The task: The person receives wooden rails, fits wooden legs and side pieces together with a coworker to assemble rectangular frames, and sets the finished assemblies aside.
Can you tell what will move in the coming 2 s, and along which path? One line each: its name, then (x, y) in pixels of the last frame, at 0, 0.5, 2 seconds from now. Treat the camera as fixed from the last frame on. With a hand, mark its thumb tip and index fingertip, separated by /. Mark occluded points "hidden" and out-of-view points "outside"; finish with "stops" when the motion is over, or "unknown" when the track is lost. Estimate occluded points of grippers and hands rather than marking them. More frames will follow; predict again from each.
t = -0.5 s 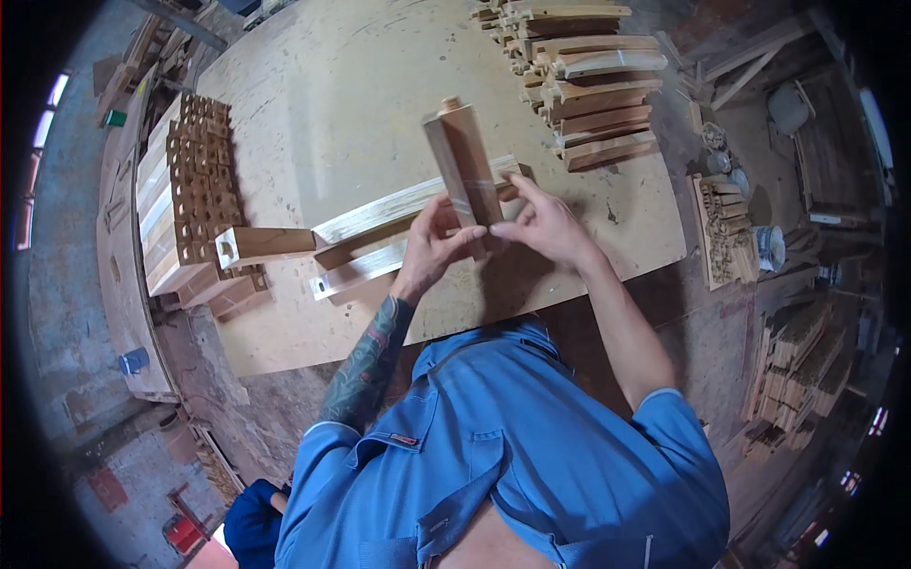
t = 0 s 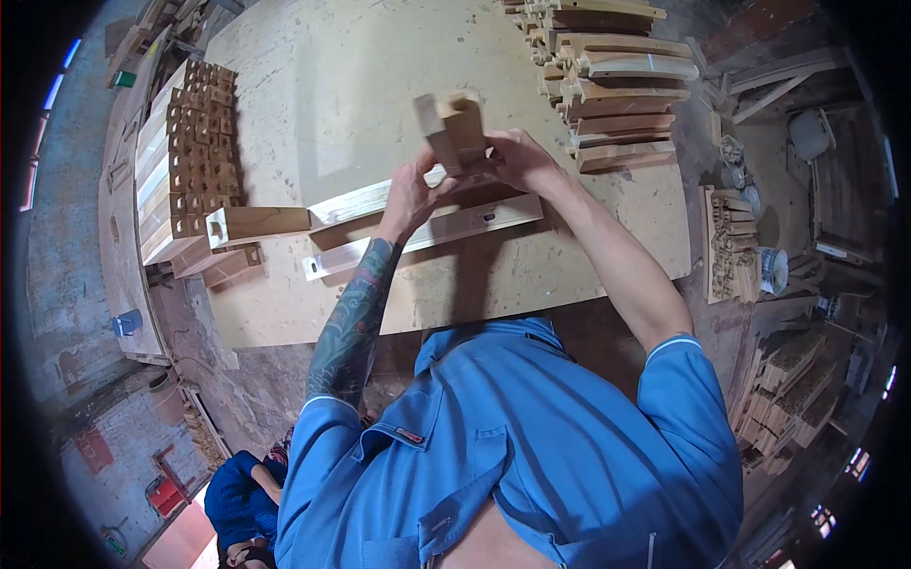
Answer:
short wooden piece with tenon: (454, 138) (448, 155) (470, 148)
long wooden rail with mortise holes: (424, 235) (424, 235) (404, 265)
left hand: (458, 185)/(450, 151) (456, 194)/(450, 177) (405, 261)/(419, 254)
right hand: (477, 169)/(463, 142) (478, 176)/(472, 154) (506, 276)/(494, 228)

